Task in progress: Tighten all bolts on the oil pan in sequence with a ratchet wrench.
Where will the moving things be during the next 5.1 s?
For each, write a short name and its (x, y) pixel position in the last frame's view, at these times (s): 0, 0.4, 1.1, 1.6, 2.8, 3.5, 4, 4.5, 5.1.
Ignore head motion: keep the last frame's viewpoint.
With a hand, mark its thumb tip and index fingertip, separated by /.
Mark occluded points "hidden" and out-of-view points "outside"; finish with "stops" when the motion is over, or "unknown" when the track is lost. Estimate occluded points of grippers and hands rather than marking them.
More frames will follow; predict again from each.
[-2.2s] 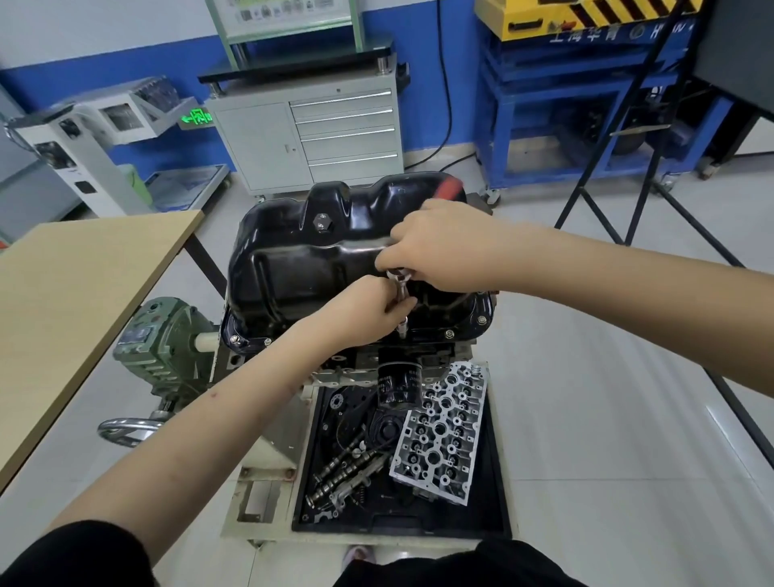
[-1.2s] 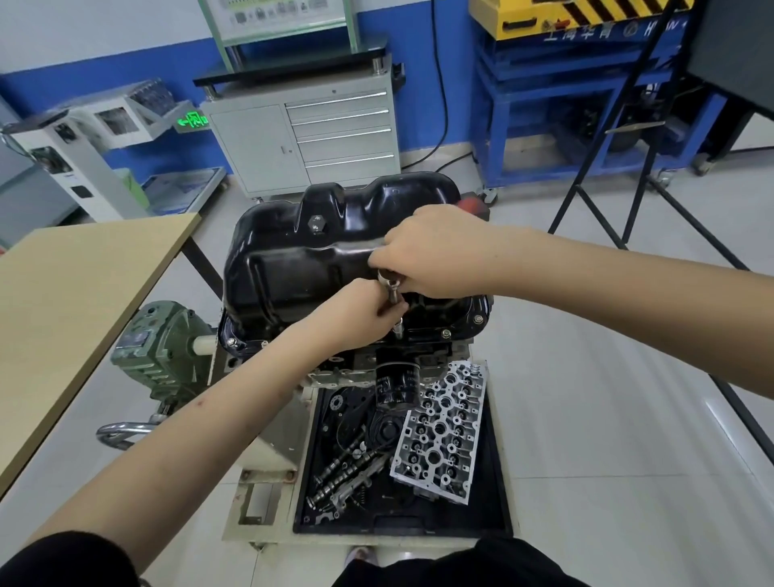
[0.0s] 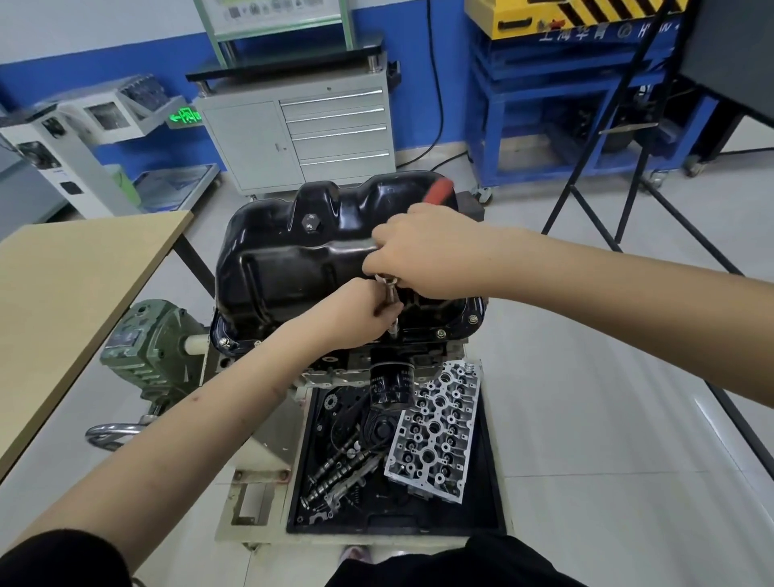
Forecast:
red-handled ratchet wrench with extension socket: (409, 240) (431, 256) (444, 319) (435, 275) (439, 326) (418, 245) (428, 273) (427, 280) (438, 320)
left hand: (399, 300)/(381, 318) (396, 300)/(384, 313) (403, 298)/(381, 320) (402, 300)/(385, 318) (393, 299)/(375, 322) (398, 286)/(374, 315) (395, 289)/(369, 313) (387, 304)/(397, 313) (396, 304)/(411, 298)
right hand: (391, 265)/(372, 264) (373, 277)/(378, 255) (379, 295)/(418, 278) (383, 286)/(397, 268) (377, 295)/(418, 276) (389, 269)/(374, 262) (377, 272)/(386, 253) (363, 270)/(403, 276) (376, 287)/(395, 314)

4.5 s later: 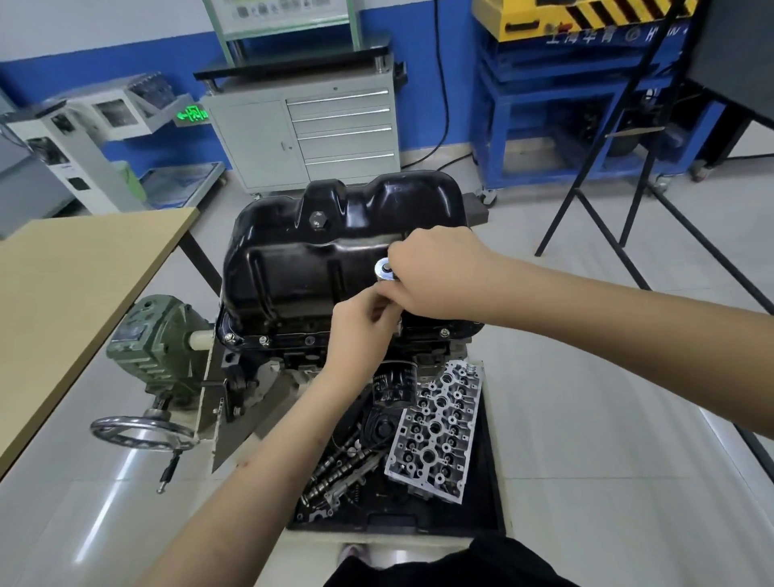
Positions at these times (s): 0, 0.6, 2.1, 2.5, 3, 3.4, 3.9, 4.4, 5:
red-handled ratchet wrench with extension socket: (433, 278) (443, 318) (397, 302) (384, 279) (371, 313) (380, 303) (377, 264) (358, 237) (370, 275)
left hand: (392, 302)/(402, 311) (402, 302)/(416, 296) (350, 308)/(347, 305) (344, 299)/(346, 302) (338, 298)/(344, 308) (341, 293)/(322, 321) (340, 291)/(333, 319) (346, 290)/(345, 312) (340, 302)/(337, 325)
right hand: (369, 268)/(409, 274) (382, 284)/(401, 311) (318, 281)/(345, 294) (311, 286)/(337, 263) (307, 282)/(352, 261) (312, 286)/(346, 262) (318, 270)/(348, 255) (331, 257)/(331, 261) (318, 276)/(322, 264)

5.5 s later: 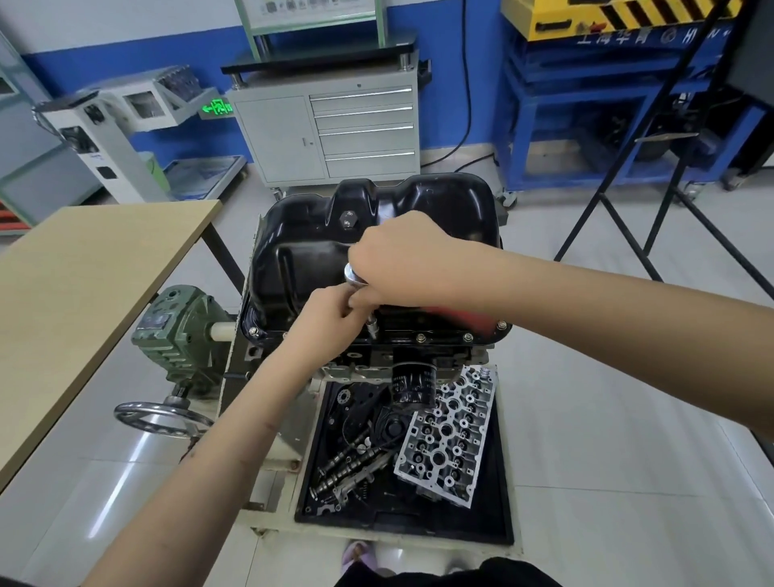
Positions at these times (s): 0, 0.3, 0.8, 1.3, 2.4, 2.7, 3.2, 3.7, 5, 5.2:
red-handled ratchet wrench with extension socket: (417, 300) (390, 246) (403, 252) (406, 256) (404, 273) (417, 305) (407, 278) (407, 273) (417, 251) (410, 257)
left hand: (364, 295)/(355, 318) (375, 289)/(365, 317) (377, 290)/(349, 319) (372, 291)/(346, 324) (369, 295)/(355, 323) (372, 297)/(351, 324) (370, 298)/(352, 323) (372, 300)/(356, 328) (384, 305)/(374, 327) (383, 307)/(374, 326)
right hand: (345, 283)/(364, 270) (365, 264)/(349, 264) (361, 257)/(358, 259) (358, 262)/(356, 263) (354, 283)/(360, 279) (346, 273)/(382, 275) (349, 282)/(381, 279) (351, 276)/(376, 268) (397, 267)/(352, 273) (390, 261)/(364, 261)

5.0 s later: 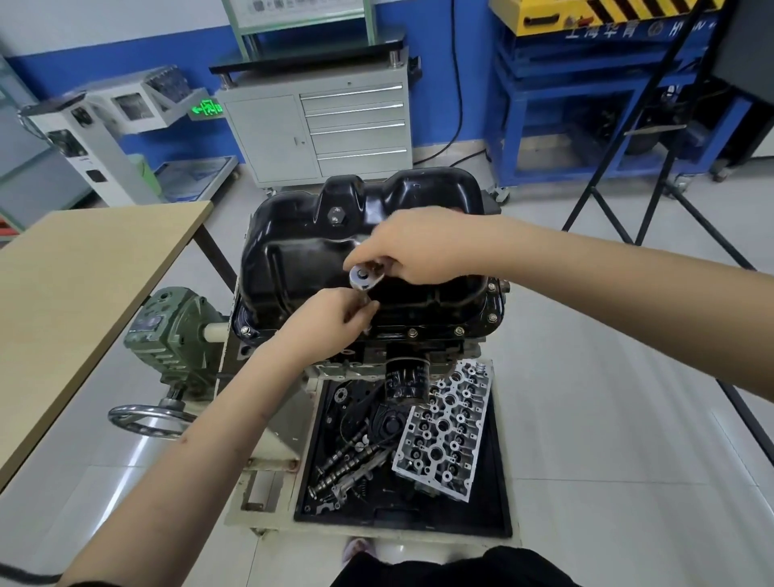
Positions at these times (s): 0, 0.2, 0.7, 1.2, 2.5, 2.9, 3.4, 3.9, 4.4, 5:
red-handled ratchet wrench with extension socket: (405, 246) (399, 252) (391, 333) (400, 247) (426, 276) (400, 315) (411, 290) (393, 263) (401, 264) (410, 299)
left hand: (375, 300)/(365, 322) (373, 302)/(364, 322) (351, 311)/(357, 324) (374, 306)/(365, 319) (374, 299)/(366, 317) (359, 303)/(348, 320) (365, 299)/(343, 322) (365, 293)/(349, 319) (364, 255)/(387, 276) (351, 219)/(364, 256)
right hand: (385, 261)/(340, 269) (378, 256)/(352, 256) (352, 307)/(344, 300) (386, 273)/(345, 288) (379, 284)/(337, 264) (350, 301)/(337, 290) (341, 272)/(375, 269) (341, 264)/(359, 256) (344, 286)/(353, 262) (366, 290)/(391, 303)

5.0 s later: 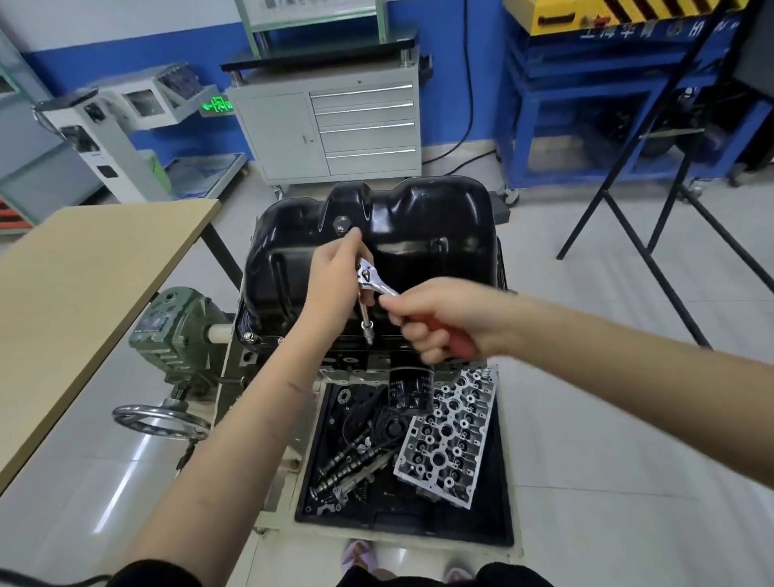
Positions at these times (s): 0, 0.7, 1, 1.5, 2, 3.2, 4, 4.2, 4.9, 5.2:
red-handled ratchet wrench with extension socket: (416, 313) (410, 262) (424, 284) (379, 345) (423, 299) (401, 268) (388, 347) (406, 327) (421, 316) (373, 350)
left hand: (357, 229)/(369, 268) (347, 239)/(382, 294) (333, 237)/(371, 294) (330, 238)/(368, 287) (377, 304)/(382, 299) (372, 302)/(351, 328) (357, 317)/(376, 327) (362, 310)/(371, 315) (369, 303)/(361, 326) (346, 320)/(351, 330)
right hand: (371, 305)/(396, 320) (391, 279)/(403, 286) (391, 302)/(405, 319) (328, 328)/(337, 342) (354, 273)/(359, 274) (353, 299)/(348, 287) (354, 292)/(360, 326) (341, 296)/(360, 325) (351, 294)/(350, 296) (328, 300)/(334, 301)

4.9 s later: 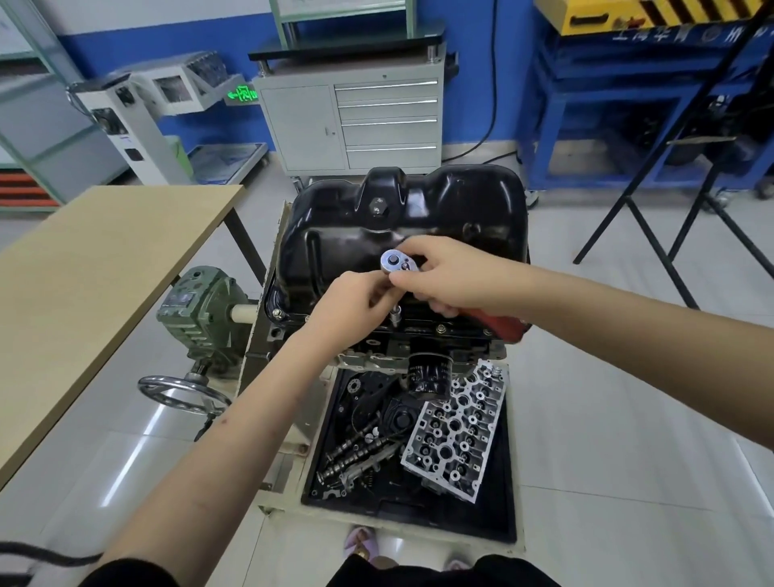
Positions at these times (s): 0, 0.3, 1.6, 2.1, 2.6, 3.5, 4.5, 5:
red-handled ratchet wrench with extension socket: (452, 297) (403, 327) (379, 273) (345, 286) (331, 265) (325, 289) (321, 237) (321, 252)
left hand: (400, 283)/(392, 305) (375, 300)/(382, 308) (324, 302)/(328, 296) (301, 296)/(307, 294) (298, 280)/(298, 294) (295, 277)/(272, 298) (300, 272)/(298, 288) (297, 281)/(293, 293)
right hand: (387, 270)/(386, 273) (365, 275)/(371, 276) (299, 234)/(304, 250) (262, 247)/(270, 260) (252, 270)/(276, 256) (258, 269)/(294, 251) (274, 261)/(275, 248) (264, 262)/(272, 256)

